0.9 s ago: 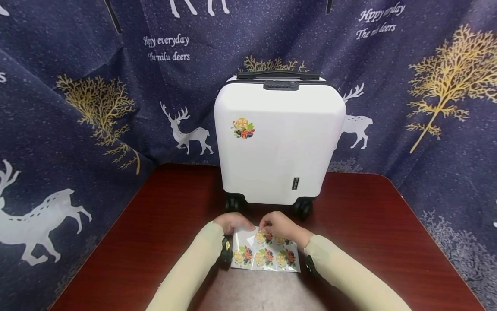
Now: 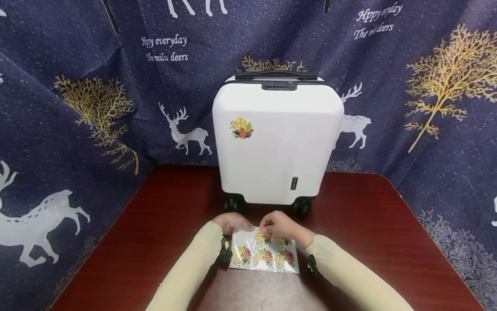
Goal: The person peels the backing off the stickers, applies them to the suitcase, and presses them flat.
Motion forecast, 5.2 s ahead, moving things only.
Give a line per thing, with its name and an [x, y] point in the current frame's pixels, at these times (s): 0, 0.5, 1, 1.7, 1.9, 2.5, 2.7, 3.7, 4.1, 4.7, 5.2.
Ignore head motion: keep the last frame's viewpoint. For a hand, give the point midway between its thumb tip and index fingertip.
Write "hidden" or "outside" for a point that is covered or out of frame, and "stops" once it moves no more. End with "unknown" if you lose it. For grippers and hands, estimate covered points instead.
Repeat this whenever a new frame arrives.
colorful fruit sticker: [263, 237] [264, 236] [264, 237] [264, 237] [265, 237] [265, 237] [266, 236] [268, 234] [268, 231] [265, 221] [267, 209]
right hand: [262, 232] [262, 233] [264, 232] [265, 231] [265, 231] [265, 230] [265, 230] [269, 228] [269, 225] [268, 217] [271, 205]

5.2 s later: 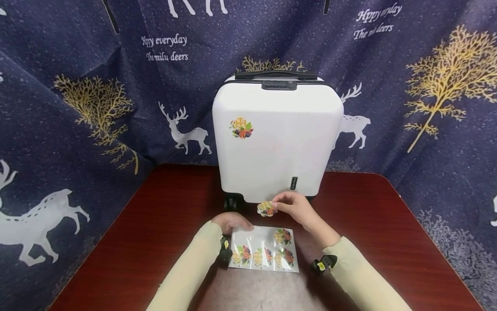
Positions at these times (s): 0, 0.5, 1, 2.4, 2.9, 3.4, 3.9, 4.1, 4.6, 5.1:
colorful fruit sticker: [266, 209] [268, 197] [272, 177] [278, 153] [275, 148] [275, 140] [274, 135] stops
right hand: [271, 205] [273, 193] [279, 173] [285, 148] [284, 142] [284, 134] [284, 131] stops

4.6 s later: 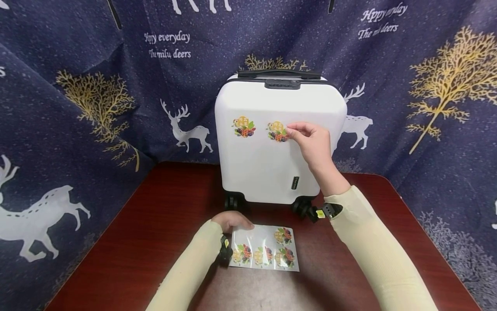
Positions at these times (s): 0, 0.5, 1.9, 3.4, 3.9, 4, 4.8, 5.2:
right hand: [287, 128] [286, 128] [285, 125] [286, 126] [287, 129] [287, 130] [285, 158] [285, 178]

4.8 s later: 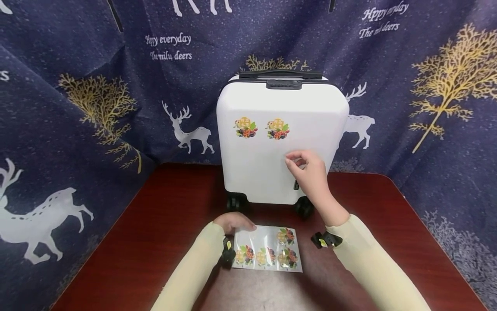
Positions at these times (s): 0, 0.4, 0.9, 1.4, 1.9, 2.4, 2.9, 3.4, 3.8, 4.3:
left hand: [254, 233] [255, 233] [255, 233] [255, 233] [255, 233] [255, 233] [255, 232] [255, 233] [255, 233] [267, 233]
right hand: [286, 159] [287, 178] [287, 200] [285, 219] [284, 229] [281, 232] stops

